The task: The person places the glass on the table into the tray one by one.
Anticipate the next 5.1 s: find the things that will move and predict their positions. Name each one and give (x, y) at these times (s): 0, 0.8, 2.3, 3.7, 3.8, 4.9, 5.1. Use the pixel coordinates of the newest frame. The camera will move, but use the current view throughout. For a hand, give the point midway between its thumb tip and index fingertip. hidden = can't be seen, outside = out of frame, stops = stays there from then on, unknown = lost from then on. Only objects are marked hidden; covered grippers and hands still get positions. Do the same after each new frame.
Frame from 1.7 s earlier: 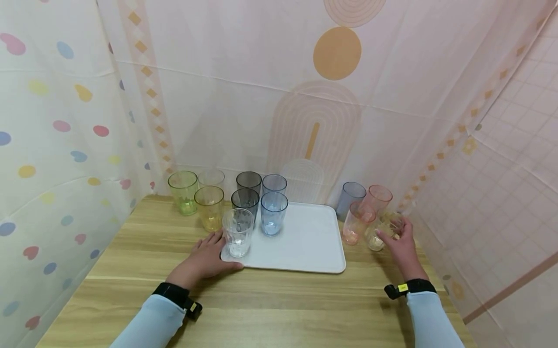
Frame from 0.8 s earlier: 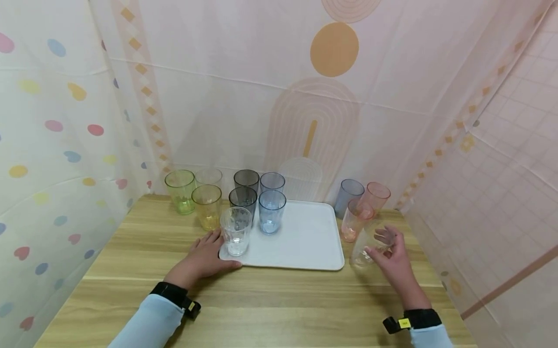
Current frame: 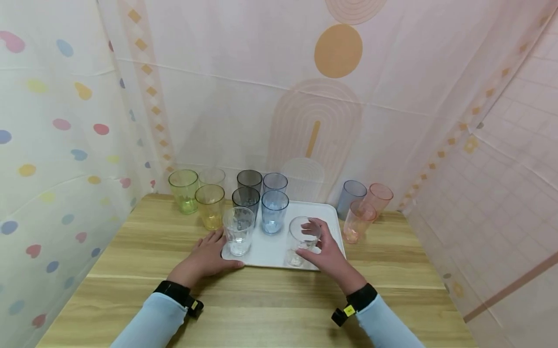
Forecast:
clear glass: (302, 242) (275, 232) (272, 237) stops
pink glass: (357, 221) (357, 221) (357, 221) (358, 222) (358, 222) (340, 217) (326, 213)
right hand: (290, 233) (262, 223) (262, 229) (350, 217) (349, 216) (328, 212) (315, 208)

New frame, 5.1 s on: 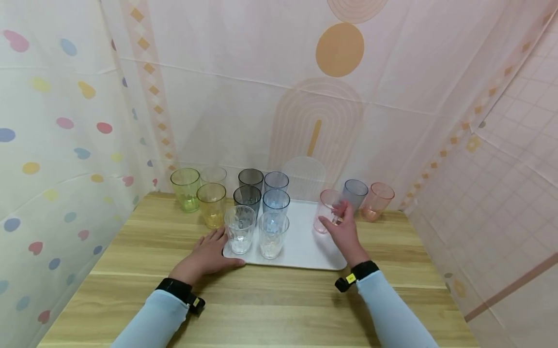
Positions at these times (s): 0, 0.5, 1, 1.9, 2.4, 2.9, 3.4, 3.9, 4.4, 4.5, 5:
pink glass: (327, 212) (306, 199) (302, 192) stops
pink glass: (378, 201) (378, 201) (378, 201) (378, 201) (378, 201) (378, 201) (378, 201) (377, 201) (377, 206) (378, 208) (370, 228)
right hand: (316, 207) (295, 194) (290, 188) (287, 191) (291, 196) (318, 220) (358, 214) (366, 198) (365, 200) (365, 203) (359, 223)

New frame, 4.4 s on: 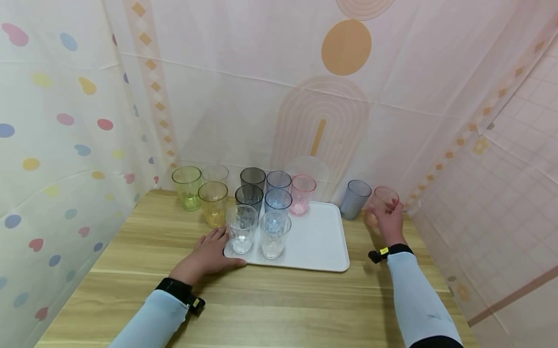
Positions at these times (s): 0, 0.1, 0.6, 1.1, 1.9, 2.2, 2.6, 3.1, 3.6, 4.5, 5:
pink glass: (381, 207) (381, 209) (373, 230) (355, 230) (311, 207) (306, 202) (305, 209) stops
right hand: (368, 201) (368, 204) (362, 224) (343, 223) (298, 203) (294, 199) (292, 204) (290, 209) (292, 210) (345, 200) (344, 190)

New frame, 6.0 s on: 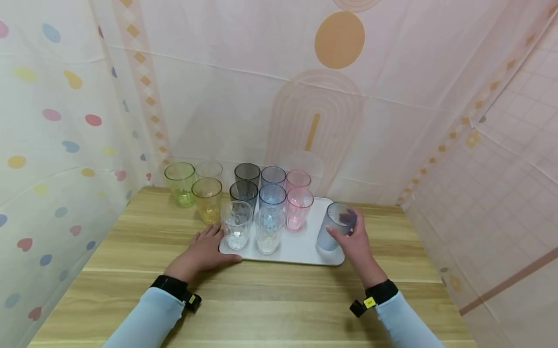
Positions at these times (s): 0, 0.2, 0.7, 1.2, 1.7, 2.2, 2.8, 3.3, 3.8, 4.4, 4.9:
frosted blue glass: (335, 227) (322, 229) (302, 228) (300, 233) stops
yellow glass: (208, 200) (208, 200) (208, 200) (208, 200) (208, 200) (208, 200) (208, 200) (208, 200) (207, 199) (202, 204) (194, 227)
right hand: (325, 216) (311, 218) (291, 219) (287, 222) (286, 223) (291, 226) (315, 246) (329, 265) (333, 269) (331, 268) (327, 266)

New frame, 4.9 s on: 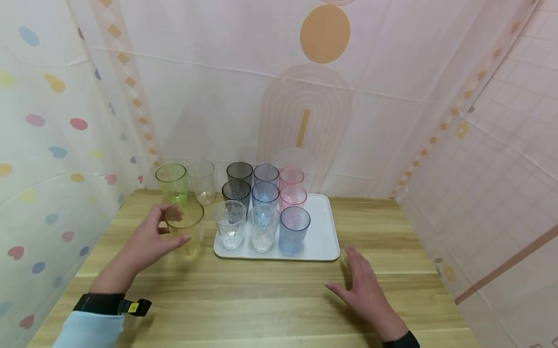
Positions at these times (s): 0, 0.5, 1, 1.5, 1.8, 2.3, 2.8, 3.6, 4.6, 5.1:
yellow glass: (187, 228) (224, 257) (271, 268) (285, 270) (297, 267) (327, 256) (333, 213) (317, 186) stops
left hand: (175, 221) (211, 254) (255, 265) (270, 268) (251, 261) (203, 253) (200, 248) stops
right hand: (323, 262) (308, 259) (278, 268) (270, 268) (282, 264) (312, 250) (319, 209) (304, 182) (303, 187) (317, 209)

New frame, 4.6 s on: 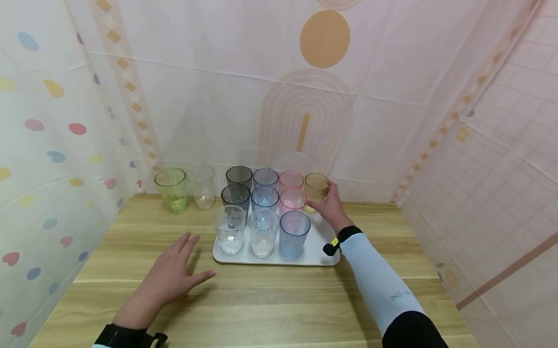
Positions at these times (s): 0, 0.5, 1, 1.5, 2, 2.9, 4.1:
green glass: (173, 189) (173, 189) (173, 189) (173, 189) (173, 189) (166, 201) (227, 265)
left hand: (196, 252) (196, 251) (193, 251) (164, 223) (153, 185) (150, 194) (215, 261)
right hand: (304, 190) (318, 213) (323, 257) unknown

